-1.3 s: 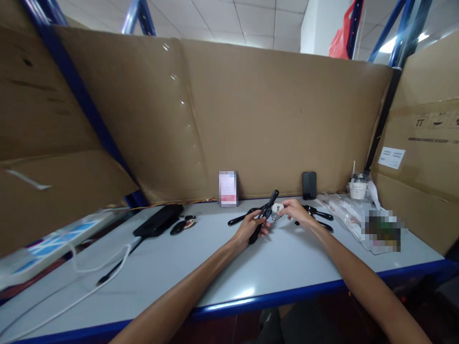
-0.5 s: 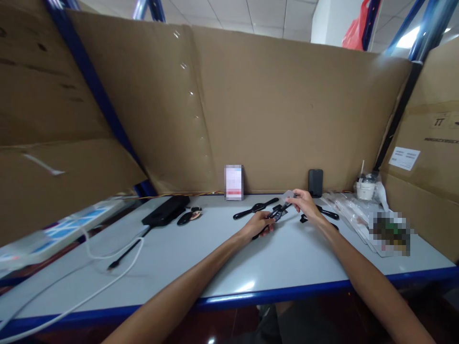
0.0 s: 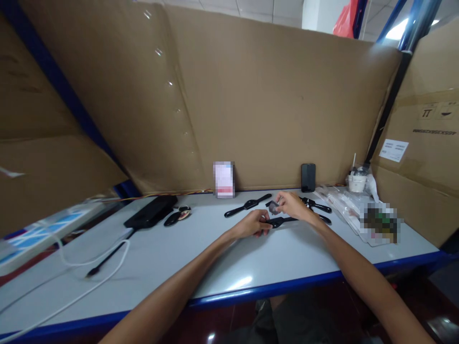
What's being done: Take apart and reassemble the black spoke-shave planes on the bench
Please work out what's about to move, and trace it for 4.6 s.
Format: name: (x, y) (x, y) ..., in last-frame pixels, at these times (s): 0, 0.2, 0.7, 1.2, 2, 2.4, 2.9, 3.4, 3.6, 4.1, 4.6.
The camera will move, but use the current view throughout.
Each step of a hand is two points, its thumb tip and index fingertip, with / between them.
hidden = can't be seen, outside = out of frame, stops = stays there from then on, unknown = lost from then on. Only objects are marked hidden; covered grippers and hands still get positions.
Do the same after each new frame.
black spokeshave body: (276, 222) (276, 221) (272, 218) (271, 214) (264, 209) (266, 213) (267, 214) (268, 213) (267, 213) stops
silver spokeshave blade: (273, 206) (271, 213) (271, 217) (273, 215) (267, 209) (268, 212) (271, 212) (270, 213) (269, 212) (269, 211) hidden
small black spokeshave cap: (295, 212) (295, 212) (295, 212) (295, 212) (295, 212) (295, 212) (295, 212) (295, 212) (289, 210) (279, 203) (266, 214)
left hand: (274, 227)/(267, 222) (274, 227)/(269, 220) (275, 225)/(266, 227) (273, 221)/(264, 225) (267, 212)/(260, 216) (269, 215)/(262, 219) (272, 217)/(264, 221) (271, 216)/(264, 221) (271, 216)/(263, 220) (270, 207)/(264, 218) (273, 215)/(264, 220)
right hand: (276, 210)/(274, 205) (274, 209)/(269, 208) (277, 213)/(272, 217) (297, 185)/(289, 186) (301, 199)/(305, 200) (288, 212)/(290, 206) (279, 204)/(277, 205) (293, 206)/(294, 203) (294, 211)/(284, 208) (282, 202)/(280, 201) (268, 214)/(270, 213)

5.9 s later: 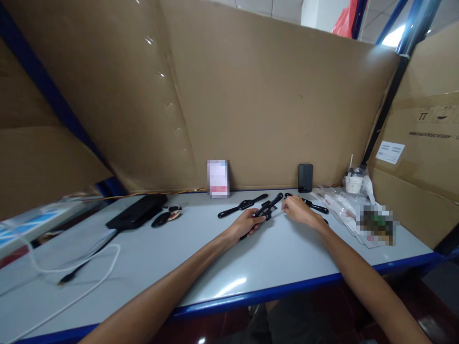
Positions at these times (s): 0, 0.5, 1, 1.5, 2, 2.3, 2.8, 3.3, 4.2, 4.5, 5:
black spokeshave body: (263, 213) (262, 214) (261, 216) (260, 223) stops
right hand: (286, 210)/(282, 212) (275, 202)/(273, 204) (268, 210)/(266, 213) (268, 216)/(263, 220) (263, 217)/(262, 218) (262, 219)/(264, 221) (269, 215)/(265, 216) (267, 213)/(266, 216) (265, 215)/(267, 220) (266, 209)/(266, 214) (264, 217)/(268, 224)

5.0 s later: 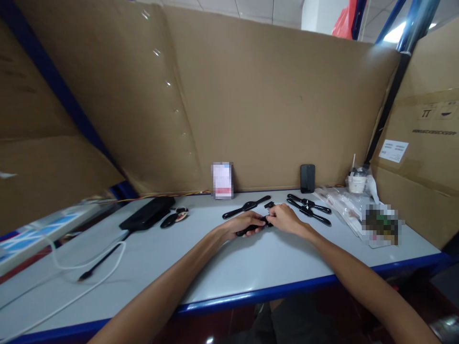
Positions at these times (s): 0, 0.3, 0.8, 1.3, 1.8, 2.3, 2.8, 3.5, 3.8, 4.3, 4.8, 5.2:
right hand: (267, 217)/(271, 224) (272, 218)/(268, 215) (267, 219)/(271, 221) (267, 221)/(270, 225) (271, 214)/(267, 213) (274, 218)/(263, 217) (267, 220)/(264, 215) (268, 218)/(264, 220) (267, 217)/(265, 220) (267, 217)/(264, 222) (268, 216)/(269, 219) (269, 215)/(269, 218)

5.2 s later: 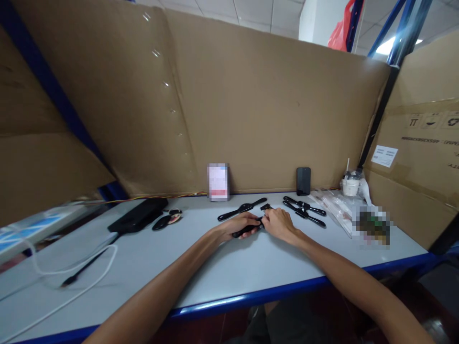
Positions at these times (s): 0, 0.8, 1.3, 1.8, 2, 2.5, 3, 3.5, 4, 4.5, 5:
right hand: (265, 217)/(265, 220) (266, 218)/(262, 220) (260, 219)/(263, 227) (259, 215)/(261, 222) (264, 222)/(262, 211) (266, 229)/(268, 217) (265, 231)/(268, 219) (271, 217)/(267, 220) (266, 222)/(262, 220) (260, 216)/(268, 227) (260, 221)/(266, 229)

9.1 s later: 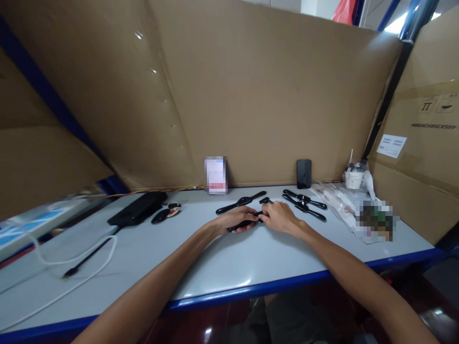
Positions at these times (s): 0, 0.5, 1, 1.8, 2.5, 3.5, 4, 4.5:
black spokeshave body: (256, 218) (256, 219) (256, 217) (261, 217) (265, 217) (270, 217) (265, 217) (265, 218)
right hand: (261, 215)/(264, 217) (261, 216)/(264, 218) (262, 214)/(263, 215) (270, 200)/(271, 203) (276, 203)/(275, 207) (279, 204)/(280, 208) (281, 218)/(276, 215) (278, 217)/(271, 214)

